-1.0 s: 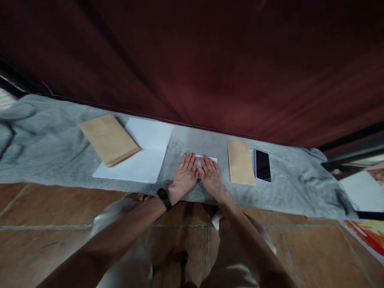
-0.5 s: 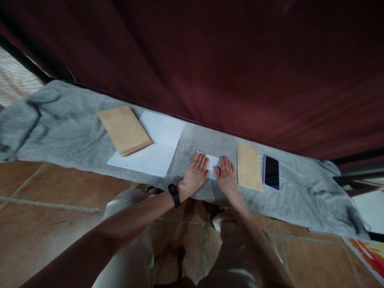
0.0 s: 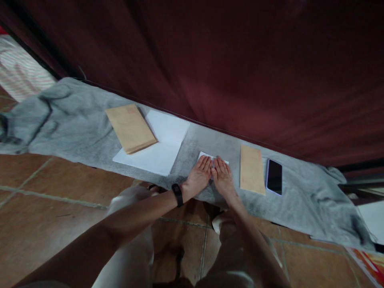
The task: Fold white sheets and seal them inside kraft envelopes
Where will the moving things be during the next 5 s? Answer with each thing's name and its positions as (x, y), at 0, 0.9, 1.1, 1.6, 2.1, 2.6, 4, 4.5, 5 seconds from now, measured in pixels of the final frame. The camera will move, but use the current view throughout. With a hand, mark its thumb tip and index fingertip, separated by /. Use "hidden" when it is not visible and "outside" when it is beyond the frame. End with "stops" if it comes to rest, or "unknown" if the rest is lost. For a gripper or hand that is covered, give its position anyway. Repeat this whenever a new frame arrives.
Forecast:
left hand: (209, 173)/(212, 163) (210, 173)/(212, 163) (209, 172)/(211, 161) (207, 169)/(205, 156) (207, 169)/(205, 155) (213, 166)/(213, 155) (209, 168)/(213, 157) (208, 165)/(209, 155) (209, 166)/(209, 156)
right hand: (213, 171)/(214, 160) (214, 171)/(214, 160) (215, 172)/(216, 160) (220, 171)/(224, 160) (221, 170)/(225, 161) (222, 168)/(225, 158) (214, 168)/(216, 157) (223, 166)/(222, 157) (223, 165)/(222, 162)

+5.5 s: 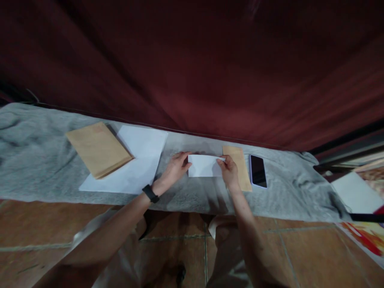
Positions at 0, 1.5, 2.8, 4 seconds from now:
folded white sheet: (205, 166) (195, 173) (199, 172) (199, 173)
left hand: (189, 163)/(192, 155) (184, 175)/(193, 170) (195, 177)/(192, 162) (192, 168)/(193, 162)
right hand: (217, 161)/(218, 162) (197, 176)/(198, 165) (203, 176)/(210, 164) (205, 175)/(212, 164)

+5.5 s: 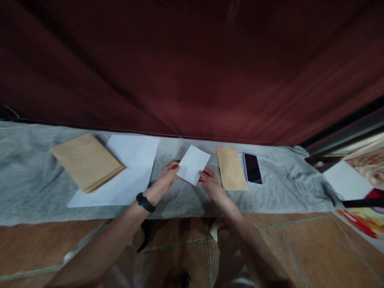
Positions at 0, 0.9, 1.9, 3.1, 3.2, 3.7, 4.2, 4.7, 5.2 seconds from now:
folded white sheet: (193, 165) (187, 171) (190, 162) (190, 174) stops
left hand: (181, 168)/(180, 167) (182, 163)/(182, 162) (181, 171)/(185, 172) (186, 181)/(188, 169) (190, 181)/(188, 168) (186, 180)/(183, 167) (183, 182)/(179, 168) stops
right hand: (199, 172)/(198, 171) (195, 178)/(195, 178) (212, 164)/(209, 165) (189, 182)/(185, 168) (188, 183)/(184, 169) (194, 179)/(195, 167) (202, 178)/(206, 167) (189, 184)/(188, 171) (196, 180)/(198, 168)

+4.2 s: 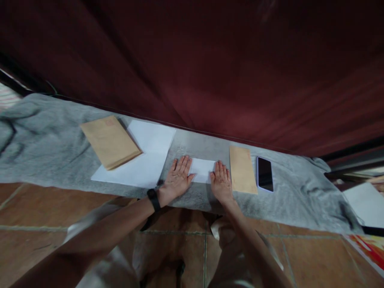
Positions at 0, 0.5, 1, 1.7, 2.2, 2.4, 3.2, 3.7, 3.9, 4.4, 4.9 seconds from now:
left hand: (193, 175)/(191, 160) (193, 175)/(192, 161) (192, 175)/(191, 162) (189, 171)/(191, 160) (187, 166)/(190, 158) (185, 162)/(190, 156) (195, 172)/(191, 173) (190, 172)/(190, 168) (189, 168)/(190, 166) (204, 179)/(202, 164) (200, 178)/(201, 165)
right hand: (212, 174)/(217, 164) (199, 178)/(200, 165) (206, 176)/(209, 164) (200, 181)/(201, 166) (202, 182)/(200, 169) (213, 175)/(205, 167) (217, 165)/(216, 155) (199, 175)/(200, 164) (199, 175)/(200, 164) (203, 176)/(204, 164) (206, 176)/(210, 164)

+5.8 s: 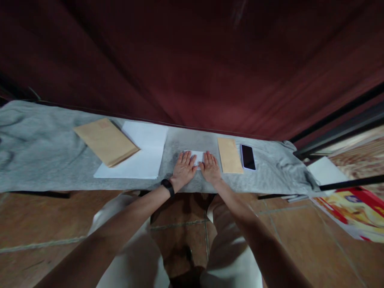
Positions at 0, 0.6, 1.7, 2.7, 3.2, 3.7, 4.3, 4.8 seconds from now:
folded white sheet: (197, 159) (199, 159) (196, 159) (196, 160) (196, 162) (197, 157) (200, 149) (199, 145)
left hand: (196, 167)/(195, 157) (194, 167)/(191, 155) (194, 160)/(193, 151) (191, 154)/(190, 150) (189, 155)/(188, 153) (191, 147)/(188, 148) stops
right hand: (201, 164)/(205, 154) (205, 167)/(210, 158) (197, 161)/(199, 152) (205, 160)/(206, 151) (206, 159)/(206, 150) (208, 153)/(206, 152) stops

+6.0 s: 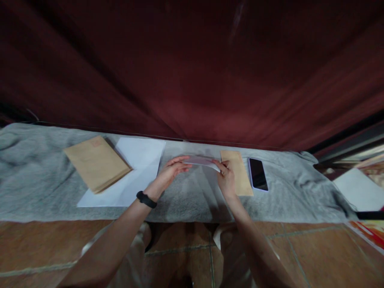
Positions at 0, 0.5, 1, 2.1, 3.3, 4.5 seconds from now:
folded white sheet: (202, 162) (203, 161) (199, 173) (196, 177) stops
kraft envelope with red print: (97, 163) (97, 163) (97, 163) (97, 163) (150, 168) (170, 172)
left hand: (187, 164)/(188, 157) (189, 163)/(187, 164) (187, 174)/(184, 173) (125, 167)/(127, 168) (175, 183)/(180, 180) (190, 190)/(190, 162)
right hand: (219, 170)/(212, 162) (218, 164)/(216, 166) (213, 171)/(213, 174) (197, 181)/(198, 170) (198, 180)/(197, 171) (197, 174)/(196, 173)

